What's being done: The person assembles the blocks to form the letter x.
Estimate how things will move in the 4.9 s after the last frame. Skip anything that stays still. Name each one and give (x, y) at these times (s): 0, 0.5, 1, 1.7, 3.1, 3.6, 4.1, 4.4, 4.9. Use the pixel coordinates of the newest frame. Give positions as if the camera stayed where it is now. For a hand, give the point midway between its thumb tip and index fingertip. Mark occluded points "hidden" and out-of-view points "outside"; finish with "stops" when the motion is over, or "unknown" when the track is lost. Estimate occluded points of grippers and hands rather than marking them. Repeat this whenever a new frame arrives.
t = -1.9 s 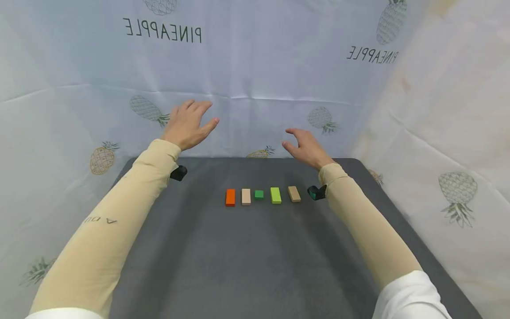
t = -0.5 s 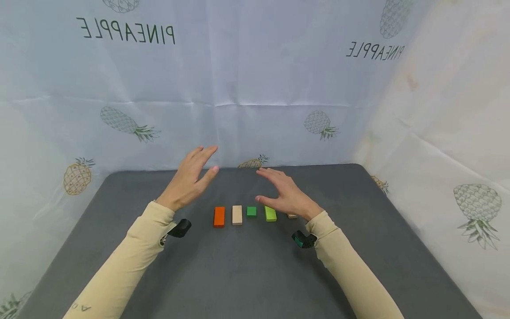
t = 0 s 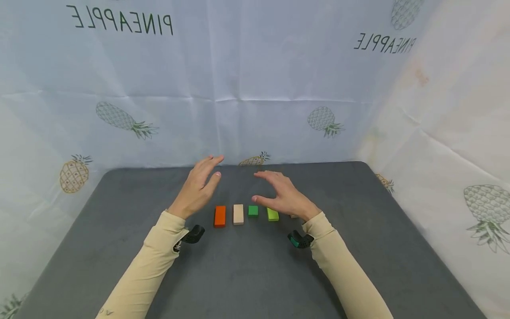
left hand: (220, 165) (223, 181) (226, 193) (234, 201) (245, 211) stops
right hand: (253, 187) (249, 194) (247, 204) (248, 211) stops

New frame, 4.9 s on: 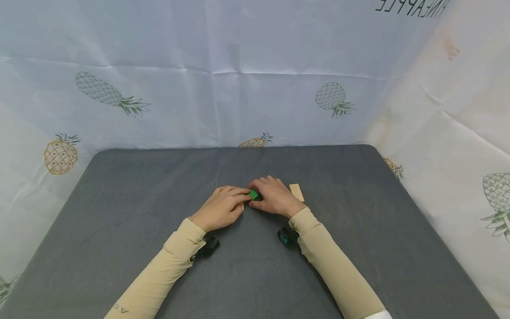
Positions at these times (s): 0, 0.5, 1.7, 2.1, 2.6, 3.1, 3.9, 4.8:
lime green rectangular block: hidden hidden (274, 197) (272, 196) (271, 197) (271, 198) (270, 201) (267, 205)
right hand: (248, 199) (251, 197) (268, 189) (266, 192) (266, 194) (267, 197) (265, 200) (262, 207)

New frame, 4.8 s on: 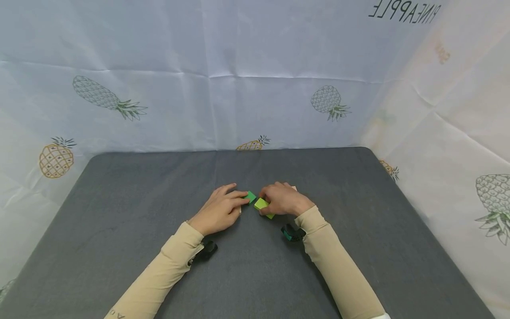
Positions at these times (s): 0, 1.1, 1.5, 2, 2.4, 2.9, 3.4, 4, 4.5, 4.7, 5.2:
right hand: (259, 210) (257, 210) (256, 209) (255, 209) (254, 209) (254, 200) (258, 190) (253, 198) stops

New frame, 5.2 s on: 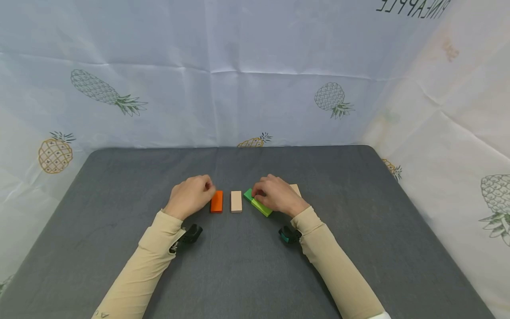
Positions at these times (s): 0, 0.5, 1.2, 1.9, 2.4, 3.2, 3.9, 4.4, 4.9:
orange rectangular block: (217, 201) (217, 200) (216, 196) (217, 194) (221, 187) (223, 188) (229, 184) (230, 183) (233, 182)
left hand: (210, 194) (214, 205) (209, 205) (210, 200) (212, 185) (219, 188) (226, 183) stops

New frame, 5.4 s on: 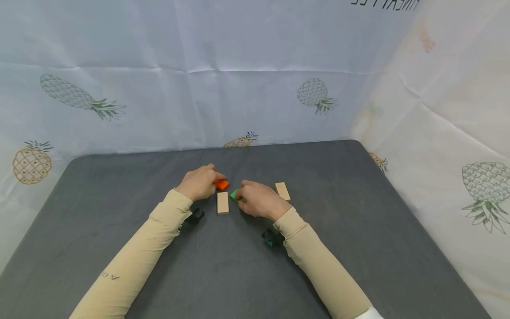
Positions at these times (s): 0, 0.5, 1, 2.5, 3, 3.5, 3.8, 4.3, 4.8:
left hand: (218, 183) (221, 184) (224, 185) (226, 189) (226, 189) (226, 187) (223, 179) (227, 191) (226, 194)

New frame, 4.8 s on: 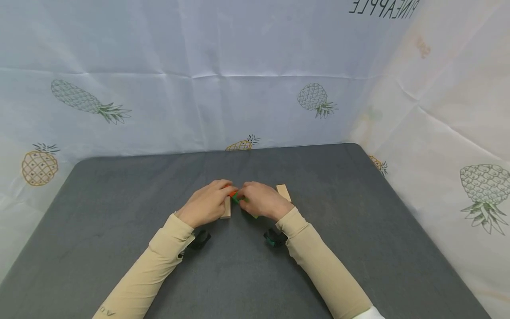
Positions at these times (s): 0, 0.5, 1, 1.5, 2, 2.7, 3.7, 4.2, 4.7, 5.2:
left hand: (229, 195) (234, 200) (236, 204) (236, 205) (235, 207) stops
right hand: (238, 205) (242, 193) (243, 195) (243, 194) (244, 194) (248, 189) (277, 193) (278, 197) (275, 196) (274, 194)

